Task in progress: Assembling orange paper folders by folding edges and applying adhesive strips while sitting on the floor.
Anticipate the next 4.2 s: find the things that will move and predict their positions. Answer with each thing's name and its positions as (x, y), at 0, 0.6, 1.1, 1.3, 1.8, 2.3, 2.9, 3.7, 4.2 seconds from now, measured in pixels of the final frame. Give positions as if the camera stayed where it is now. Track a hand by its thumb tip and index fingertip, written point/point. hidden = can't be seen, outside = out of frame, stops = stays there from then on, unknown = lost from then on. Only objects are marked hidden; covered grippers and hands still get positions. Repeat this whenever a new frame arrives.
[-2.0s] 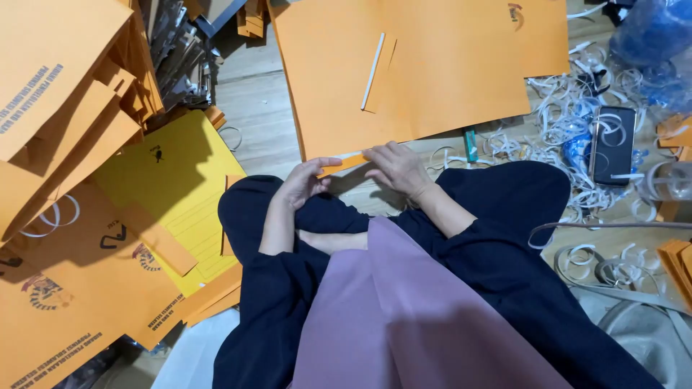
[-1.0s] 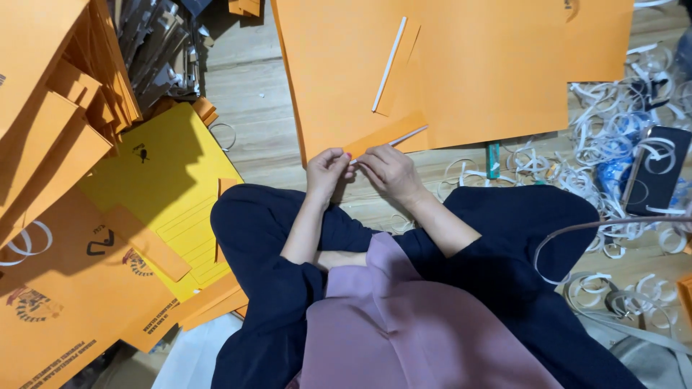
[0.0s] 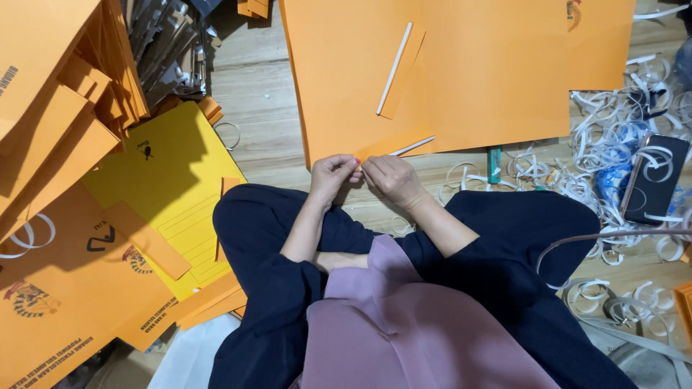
orange paper strip: (394, 146) (396, 144) (397, 147) (396, 145) (397, 146) (390, 137) (391, 139) (253, 83) (239, 100)
left hand: (355, 161)/(355, 161) (356, 160)/(357, 161) (357, 161)/(357, 161) (357, 161)/(357, 161) (357, 159)/(357, 160) (357, 159)/(357, 159) (356, 159)/(356, 161) (240, 138)/(241, 136) (251, 147)/(227, 140)
right hand: (364, 167)/(366, 166) (366, 168)/(368, 166) (367, 169)/(368, 166) (366, 169)/(368, 166) (366, 169)/(368, 167) (370, 166)/(370, 164) (364, 168)/(367, 165) (584, 147)/(580, 137) (371, 103)/(395, 102)

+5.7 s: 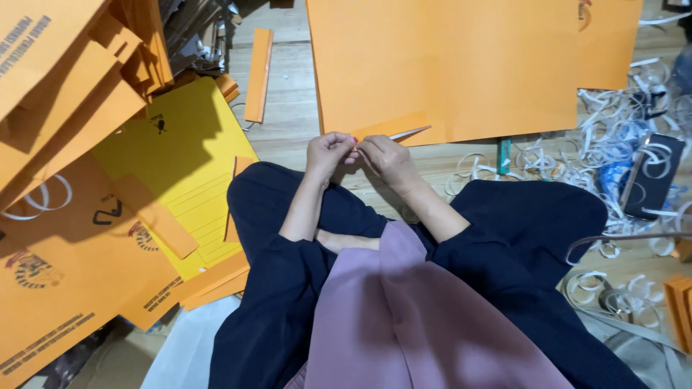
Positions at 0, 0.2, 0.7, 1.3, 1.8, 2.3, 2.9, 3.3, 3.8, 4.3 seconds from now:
orange paper strip: (390, 131) (389, 129) (392, 126) (392, 124) (396, 125) (395, 126) (394, 125) (393, 101) (366, 83) (428, 87)
white tape backing strip: (398, 136) (397, 135) (398, 134) (398, 132) (402, 132) (401, 134) (405, 132) (563, 86) hidden hidden
left hand: (352, 140)/(351, 139) (350, 142)/(351, 141) (351, 141)/(351, 141) (354, 139)/(354, 140) (356, 139)/(355, 140) (358, 140)/(357, 139) (358, 137)/(357, 138) (345, 130)/(343, 131) (359, 135)/(352, 139) (315, 127)/(310, 115)
right hand: (360, 147)/(360, 147) (361, 147)/(362, 148) (362, 147)/(362, 147) (365, 149)/(364, 144) (366, 148)/(365, 141) (368, 149)/(369, 144) (376, 141)/(375, 141) (611, 101)/(603, 105) (370, 162)/(375, 136) (474, 106)/(480, 103)

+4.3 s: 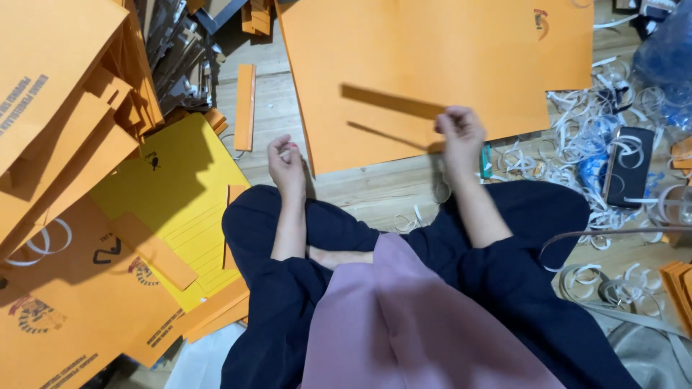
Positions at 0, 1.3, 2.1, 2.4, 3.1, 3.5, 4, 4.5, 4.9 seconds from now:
orange paper strip: (394, 103) (362, 144) (357, 155) stops
left hand: (294, 149)/(288, 138) (321, 156)/(316, 154) (319, 169)/(312, 170) (318, 170)/(312, 171) (317, 168)/(311, 169) stops
right hand: (441, 115)/(446, 112) (399, 138)/(403, 136) (394, 150)/(397, 147) (394, 153)/(398, 148) stops

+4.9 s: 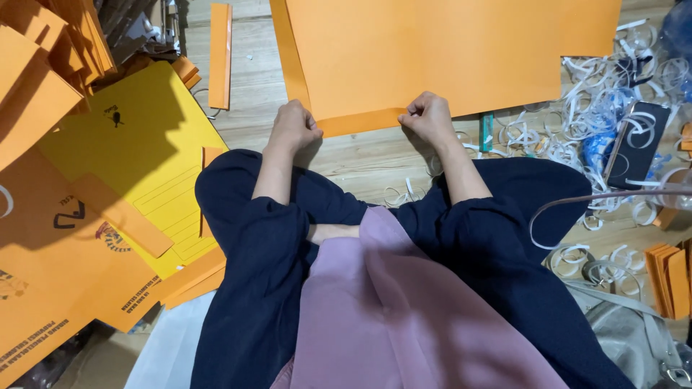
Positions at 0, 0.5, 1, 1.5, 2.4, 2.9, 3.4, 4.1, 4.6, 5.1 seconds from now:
orange paper strip: (220, 56) (220, 56) (220, 56) (220, 56) (220, 56) (220, 56) (220, 56) (200, 93) (163, 113) (268, 95)
orange paper strip: (361, 122) (361, 127) (395, 118) (397, 123) (364, 125) hidden hidden hidden outside outside
large orange folder sheet: (418, 33) (418, 33) (451, 25) (429, 32) (410, 33) outside outside outside (313, 21) (315, 29)
left hand: (315, 134)/(311, 138) (318, 136)/(314, 129) (340, 132)/(331, 125) (348, 153)/(347, 136) (299, 112)/(288, 115) outside outside (202, 114)/(192, 107) (200, 154)/(179, 141) (309, 133)/(292, 113)
right hand: (402, 122)/(410, 120) (400, 126)/(409, 123) (363, 176)/(373, 135) (383, 157)/(412, 120) (377, 166)/(404, 126) outside outside (492, 44)/(495, 43) (471, 30)/(478, 12) (377, 125)/(373, 116)

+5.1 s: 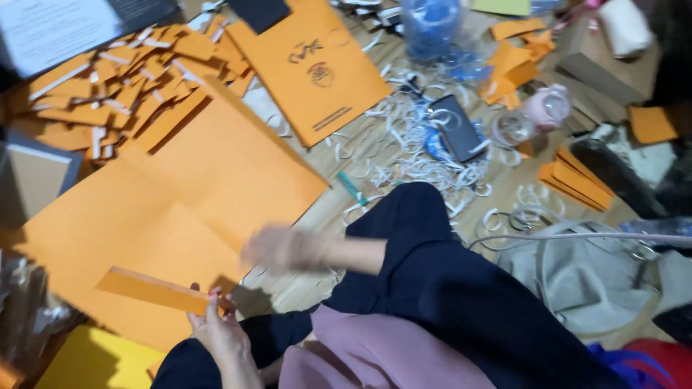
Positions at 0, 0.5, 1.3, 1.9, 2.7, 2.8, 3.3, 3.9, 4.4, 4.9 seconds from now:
orange paper strip: (160, 292) (176, 266) (280, 131) (251, 177) (222, 189) (224, 189) (225, 186) (226, 184) stops
large orange folder sheet: (178, 211) (178, 211) (178, 211) (133, 237) (131, 257) (131, 257) (137, 226) (124, 233) (122, 233) (111, 232)
left hand: (212, 296)/(191, 289) (228, 270)/(231, 252) (135, 308)/(86, 346) (12, 336)/outside (209, 296)/(184, 274) (229, 288)/(212, 273) (206, 277)/(203, 280) (218, 256)/(218, 257) (227, 254)/(225, 259) (227, 254)/(225, 256)
right hand: (253, 259)/(244, 257) (246, 281)/(245, 279) (313, 157)/(318, 159) (289, 186)/(286, 183) (256, 187)/(255, 188) (258, 188)/(259, 189) (260, 184)/(265, 183) stops

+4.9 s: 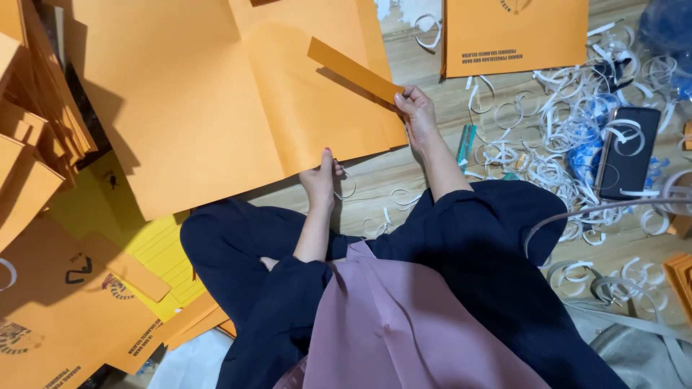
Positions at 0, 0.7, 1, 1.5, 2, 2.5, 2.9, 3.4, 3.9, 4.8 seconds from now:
orange paper strip: (356, 71) (354, 69) (354, 70) (346, 118) (342, 137) (342, 151) (341, 152) (340, 153) (340, 155) (344, 146)
large orange folder sheet: (251, 70) (252, 78) (224, 98) stops
left hand: (326, 149)/(321, 149) (324, 172)/(325, 180) (411, 234)/(414, 222) (332, 177)/(331, 159) (313, 151)/(299, 149) (308, 167)/(297, 169) (306, 169)/(296, 170) (308, 168)/(298, 170) (307, 170)/(299, 173) (352, 185)/(313, 159)
right hand: (396, 94)/(399, 94) (395, 93)/(399, 94) (393, 94)/(397, 95) (393, 113)/(398, 113) (384, 129)/(389, 124) (381, 141)/(385, 133) (382, 144)/(385, 138) (381, 146)/(386, 142) (382, 148)/(387, 143) (356, 181)/(369, 132)

